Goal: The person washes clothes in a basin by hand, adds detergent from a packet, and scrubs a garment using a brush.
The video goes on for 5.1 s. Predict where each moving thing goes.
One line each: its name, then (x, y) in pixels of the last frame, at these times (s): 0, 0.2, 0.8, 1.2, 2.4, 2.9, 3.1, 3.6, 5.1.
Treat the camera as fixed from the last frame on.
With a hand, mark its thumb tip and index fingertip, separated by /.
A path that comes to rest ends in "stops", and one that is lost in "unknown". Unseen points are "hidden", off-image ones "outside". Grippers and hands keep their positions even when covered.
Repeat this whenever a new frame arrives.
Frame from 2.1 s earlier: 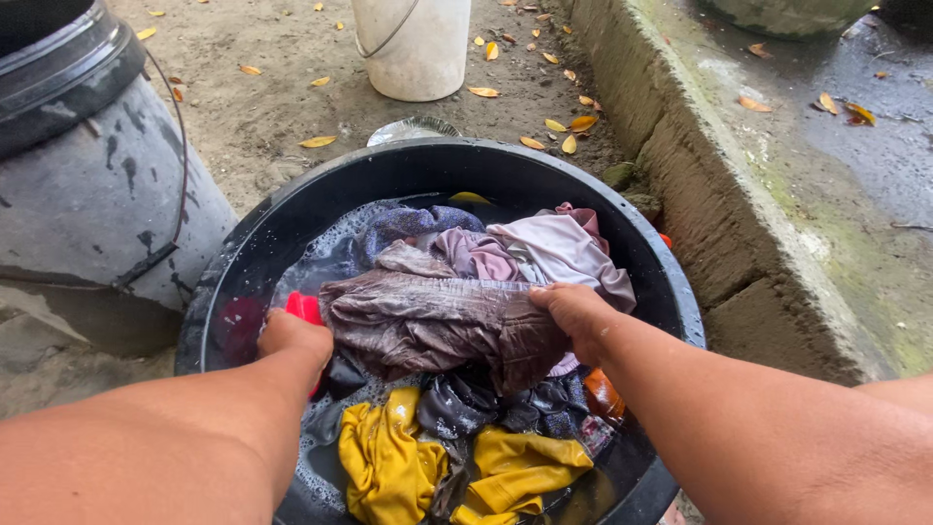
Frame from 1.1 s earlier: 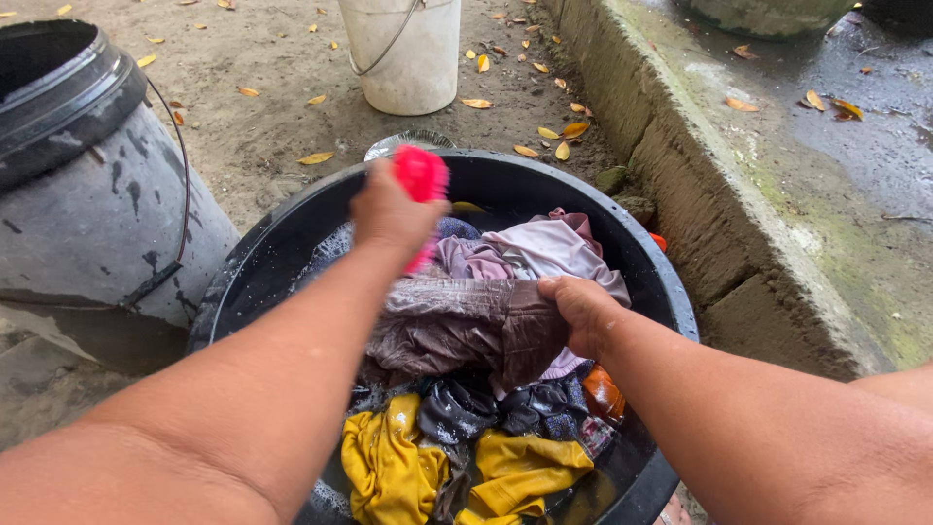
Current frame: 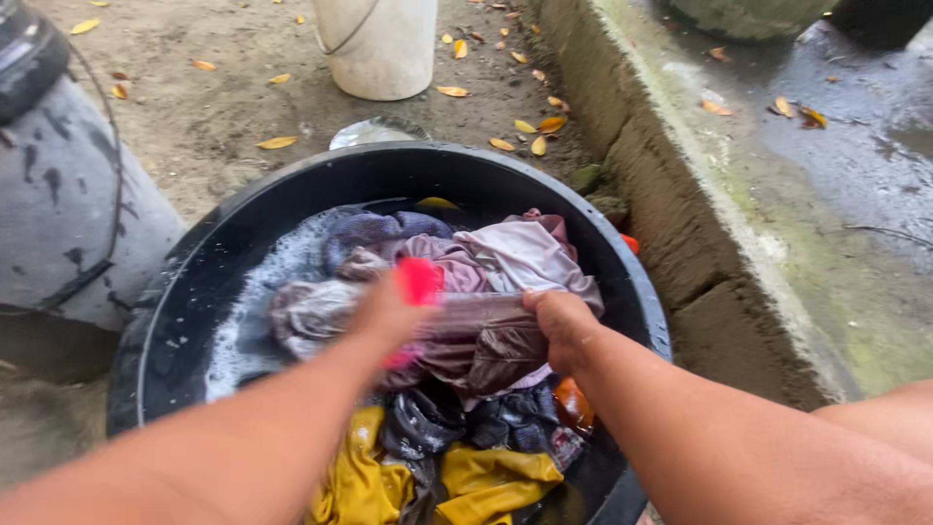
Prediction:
red-pink scrub brush: (414, 299) (360, 278) (453, 296) (262, 355) (330, 296) (399, 246) (373, 144) (244, 229) (433, 295)
brown garment with elastic waistband: (445, 335) (441, 336) (429, 328) (410, 340) (435, 332) (415, 322) (419, 289) (440, 284) (451, 342)
left hand: (440, 310)/(409, 278) (395, 286)/(359, 265) (458, 296)/(427, 272) (292, 351)/(245, 352) (360, 298)/(322, 283) (408, 268)/(407, 263) (341, 167)/(338, 144) (274, 215)/(270, 214) (442, 306)/(415, 276)
right hand: (527, 290)/(518, 301) (528, 287)/(518, 297) (517, 286)/(511, 293) (502, 297)/(503, 307) (515, 294)/(514, 305) (499, 311)/(482, 297) (529, 352)/(525, 325) (594, 185)/(564, 194) (521, 279)/(518, 285)

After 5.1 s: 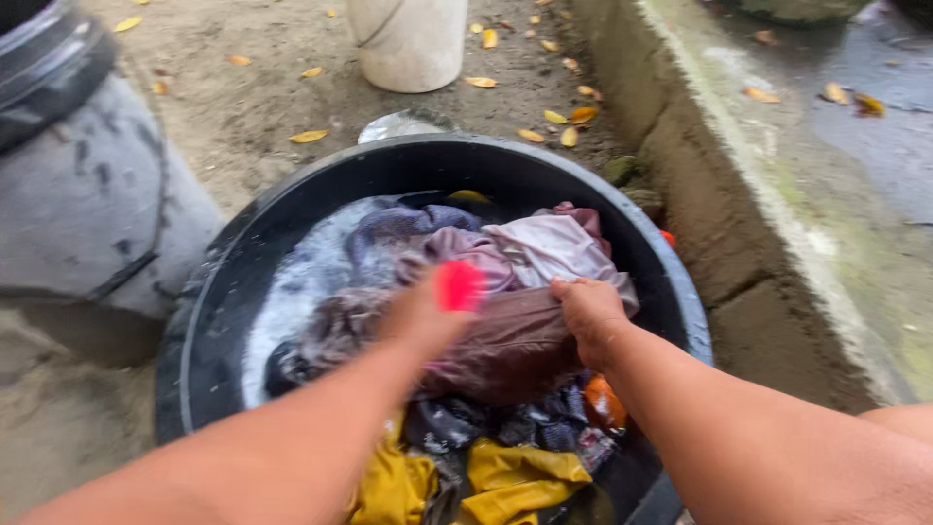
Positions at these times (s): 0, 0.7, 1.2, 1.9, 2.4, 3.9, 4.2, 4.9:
red-pink scrub brush: (456, 295) (479, 260) (411, 247) (504, 193) (465, 82) (306, 269) (322, 196) (533, 284)
brown garment with elastic waistband: (474, 343) (470, 343) (476, 342) (461, 309) (492, 261) (421, 338) (428, 343) (413, 332)
left hand: (466, 307)/(438, 275) (459, 288)/(420, 247) (450, 316)/(450, 249) (485, 222)/(499, 213) (427, 114)/(458, 112) (324, 298)/(320, 281) (371, 225)/(313, 153) (515, 307)/(487, 276)
right hand: (548, 280)/(545, 286) (544, 279)/(537, 293) (522, 262)/(514, 277) (561, 294)/(545, 274) (644, 227)/(615, 221) (516, 297)/(518, 280) (532, 291)/(526, 302) (553, 286)/(547, 292)

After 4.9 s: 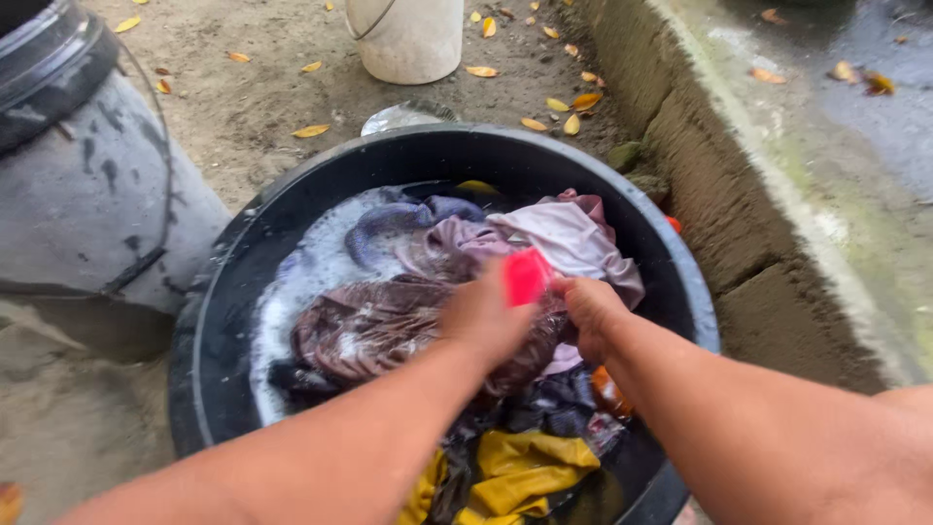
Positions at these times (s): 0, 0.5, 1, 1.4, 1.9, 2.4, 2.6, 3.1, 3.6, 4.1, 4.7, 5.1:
red-pink scrub brush: (525, 281) (367, 305) (301, 317) (249, 291) (313, 322) (416, 323) (315, 263) (508, 223) (502, 261) (311, 301) (322, 137) (363, 273)
brown garment with elastic waistband: (408, 331) (435, 339) (435, 337) (403, 347) (445, 294) (500, 223) (479, 236) (393, 273) (398, 287) (429, 283) (437, 308) (457, 306)
left hand: (508, 304)/(480, 274) (405, 305)/(371, 290) (336, 311)/(289, 296) (304, 311)/(289, 293) (382, 361)/(354, 327) (456, 309)/(444, 310) (334, 241)/(333, 243) (485, 253)/(473, 204) (478, 287)/(457, 241) (375, 330)/(349, 314) (371, 176)/(347, 137) (395, 281)/(363, 247)
right hand: (545, 282)/(540, 289) (549, 266)/(539, 277) (553, 268)/(549, 277) (437, 391)/(432, 348) (497, 158)/(475, 178) (582, 42)/(556, 50) (583, 99)/(561, 105) (520, 236)/(494, 255) (533, 246)/(504, 268) (489, 299)/(484, 241) (526, 284)/(524, 297) (548, 289)/(530, 296)

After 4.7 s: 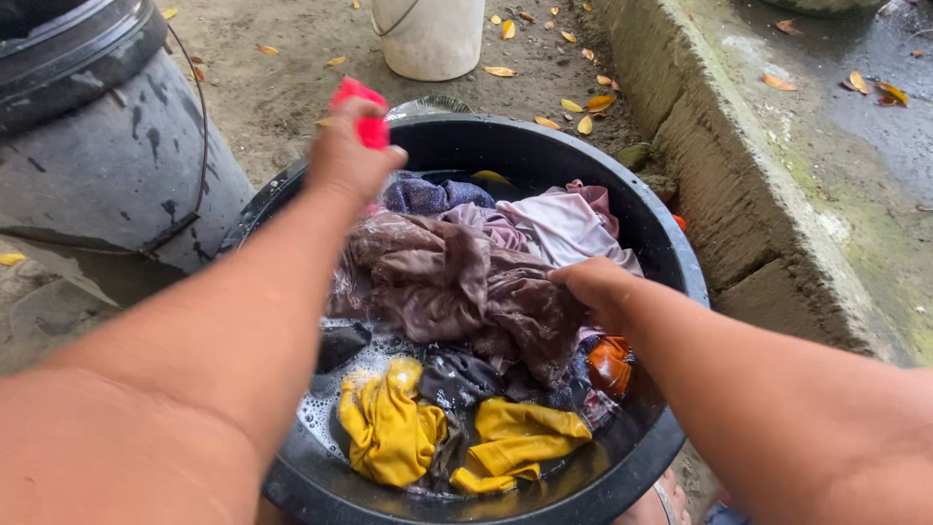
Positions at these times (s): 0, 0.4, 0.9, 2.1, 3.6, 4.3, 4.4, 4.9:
red-pink scrub brush: (362, 120) (391, 251) (358, 252) (336, 259) (458, 264) (467, 228) (550, 263) (465, 275)
brown garment with elastic waistband: (459, 289) (478, 290) (466, 286) (475, 288) (422, 287) (424, 276) (422, 276) (419, 294)
left hand: (404, 158)/(384, 120) (421, 260)/(392, 227) (402, 267)/(367, 244) (399, 285)/(375, 268) (476, 282)/(462, 239) (467, 256)/(444, 229) (508, 275)/(488, 245) (468, 273)/(441, 258)
right hand: (545, 269)/(543, 282) (566, 277)/(548, 283) (562, 262)/(559, 278) (545, 261)/(548, 265) (562, 273)/(554, 273) (573, 273)/(565, 274) (566, 272)/(560, 275) (557, 277)/(555, 280)

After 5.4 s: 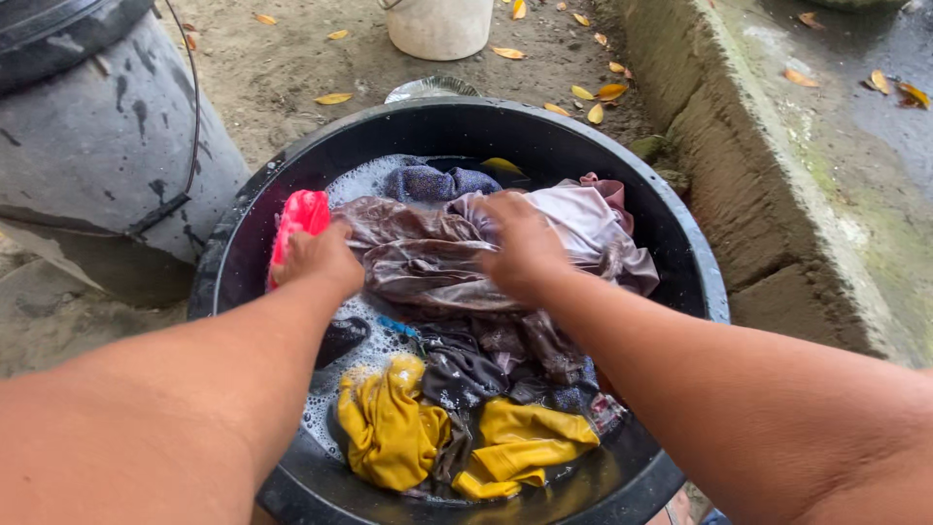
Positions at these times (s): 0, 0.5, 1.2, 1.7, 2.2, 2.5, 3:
red-pink scrub brush: (299, 233) (324, 242) (446, 247) (484, 222) (224, 142) (377, 143) (399, 203)
brown garment with elastic waistband: (445, 265) (451, 272) (418, 286) (443, 301) (450, 266) (466, 281) (453, 287)
left hand: (358, 259)/(350, 228) (381, 283)/(356, 264) (535, 318)/(467, 278) (508, 261)/(475, 247) (292, 172)/(266, 177) (412, 163)/(373, 117) (425, 230)/(406, 192)
right hand: (489, 261)/(492, 204) (475, 324)/(480, 300) (463, 455)/(447, 441) (497, 433)/(473, 411) (550, 244)/(565, 253) (541, 277)/(548, 271) (538, 309)/(542, 312)

